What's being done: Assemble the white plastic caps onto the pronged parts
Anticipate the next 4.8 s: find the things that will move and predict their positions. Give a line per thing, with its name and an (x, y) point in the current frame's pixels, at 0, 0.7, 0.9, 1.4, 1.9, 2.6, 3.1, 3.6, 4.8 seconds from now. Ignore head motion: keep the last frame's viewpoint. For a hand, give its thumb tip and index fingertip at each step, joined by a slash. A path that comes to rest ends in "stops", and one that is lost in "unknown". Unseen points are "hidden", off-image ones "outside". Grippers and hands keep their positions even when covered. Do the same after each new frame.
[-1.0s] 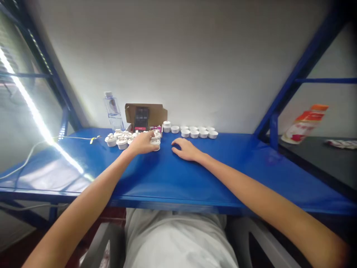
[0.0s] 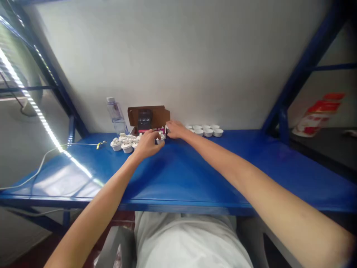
white plastic cap: (167, 127) (173, 142) (178, 145) (177, 139) (178, 143) (172, 140) (175, 135) (170, 138) (169, 141)
white pronged part: (167, 132) (167, 144) (172, 146) (171, 140) (173, 145) (162, 137) (161, 137) (161, 140) (162, 142)
left hand: (163, 142)/(160, 141) (175, 149)/(174, 138) (170, 149)/(178, 142) (173, 144)/(177, 136) (181, 150)/(176, 142) (167, 131)/(158, 138) (167, 140)/(162, 136) (168, 143)/(160, 139) (163, 145)/(163, 139)
right hand: (168, 133)/(165, 125) (172, 131)/(172, 145) (172, 132)/(178, 146) (177, 129)/(175, 137) (173, 135)/(176, 143) (173, 145)/(169, 136) (173, 136)/(175, 132) (170, 140)/(174, 133) (168, 145)/(171, 136)

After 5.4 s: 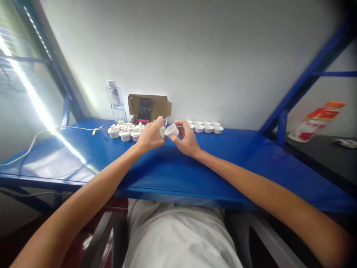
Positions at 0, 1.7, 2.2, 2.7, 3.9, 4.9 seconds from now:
white plastic cap: (172, 132) (186, 133) (183, 128) (179, 126) stops
white pronged part: (162, 132) (162, 136) (164, 141) (165, 147) stops
left hand: (164, 135)/(164, 129) (176, 145)/(168, 134) (177, 151)/(166, 142) (175, 139)/(173, 135) (175, 134)/(176, 131) (176, 136)/(175, 136)
right hand: (169, 136)/(174, 127) (185, 133)/(185, 130) (185, 123)/(181, 125) (183, 126)/(180, 123) (184, 121)/(180, 121) (183, 123)/(179, 122)

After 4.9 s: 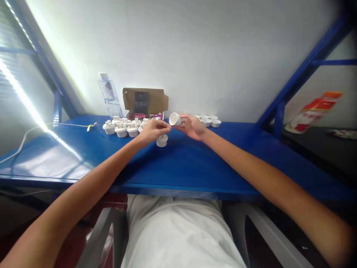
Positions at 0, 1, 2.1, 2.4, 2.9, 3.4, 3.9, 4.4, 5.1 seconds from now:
white plastic cap: (175, 119) (167, 128) (179, 127) (178, 126) (178, 126) (173, 121) (169, 122) hidden hidden
white pronged part: (162, 141) (166, 139) (159, 130) stops
left hand: (173, 130)/(172, 131) (165, 141)/(168, 133) (160, 134)/(157, 123) (161, 133)/(158, 125) (161, 134)/(158, 125) (161, 133)/(158, 122) (161, 134)/(159, 124) stops
right hand: (180, 117)/(175, 116) (169, 131)/(168, 121) (179, 131)/(177, 122) (178, 130)/(180, 128) (174, 132)/(179, 135) (173, 134)/(169, 129) (167, 129)/(166, 128) (167, 124)/(167, 125) (172, 124)/(170, 124)

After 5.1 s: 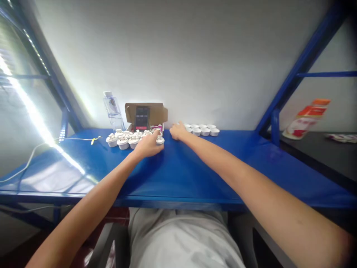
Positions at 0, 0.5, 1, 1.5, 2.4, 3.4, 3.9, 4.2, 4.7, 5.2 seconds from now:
white plastic cap: hidden (179, 131) (179, 131) (179, 131) (179, 131) (179, 131) (181, 134) (183, 138) (172, 140) (176, 142)
white pronged part: (160, 141) (160, 142) hidden hidden (158, 139) (160, 139) (159, 139) (158, 141) (170, 147) (168, 143)
left hand: (162, 145)/(161, 136) (161, 144)/(160, 134) (170, 148)/(169, 148) (170, 148)/(168, 150) (169, 149)/(173, 151) (163, 140)/(164, 137) (162, 142)/(161, 137) (160, 143)/(158, 136) (173, 152)/(169, 146) (172, 147)/(168, 141)
right hand: (172, 134)/(171, 135) (190, 141)/(185, 137) (201, 134)/(204, 126) (199, 135)/(200, 128) (188, 145)/(184, 135) (187, 145)/(181, 134) (186, 144)/(180, 128) (183, 145)/(183, 136) (172, 147)/(169, 137) (178, 148)/(175, 138)

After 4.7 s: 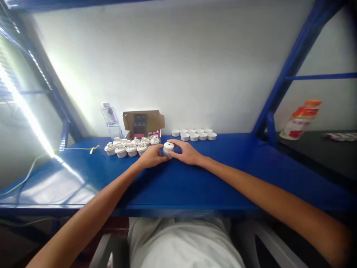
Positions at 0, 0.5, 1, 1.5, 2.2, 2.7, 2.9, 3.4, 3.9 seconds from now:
white pronged part: (167, 153) (165, 150) (164, 145) stops
left hand: (170, 158)/(167, 152) (169, 153)/(165, 147) (166, 147)/(167, 142) (167, 146)/(166, 142) (167, 150)/(166, 143) (168, 149)/(166, 145) (169, 155)/(167, 145) (167, 144)/(167, 143) (168, 146)/(168, 145)
right hand: (169, 154)/(166, 143) (175, 154)/(172, 144) (171, 153)/(174, 143) (172, 154)/(173, 143) (172, 155)/(171, 144) (171, 156)/(169, 145) (171, 150)/(170, 151) (169, 153)/(169, 142) (172, 154)/(171, 143)

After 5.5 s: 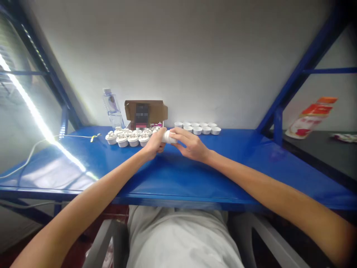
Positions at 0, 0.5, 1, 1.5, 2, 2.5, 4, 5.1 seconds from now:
white plastic cap: (172, 137) (172, 137) (172, 139) (174, 139) (177, 136) (178, 135) (167, 121) (167, 121)
white pronged part: (166, 137) (163, 138) (165, 138) (166, 138) (169, 135) (170, 135) (167, 127) (167, 127)
white pronged part: hidden hidden hidden hidden hidden hidden (159, 135) (168, 140)
white plastic cap: (188, 129) (188, 129) (188, 129) (188, 129) hidden hidden hidden (179, 131)
left hand: (169, 126)/(164, 138) (165, 129)/(159, 139) (170, 129)/(163, 138) (172, 129)/(168, 138) (170, 128)/(169, 129) (174, 136)/(170, 132) (163, 139)/(164, 133) (170, 145)/(168, 131)
right hand: (174, 143)/(167, 137) (176, 144)/(168, 145) (174, 146)/(169, 141) (173, 146)/(172, 137) (176, 136)/(176, 132) (176, 136)/(177, 132) unknown

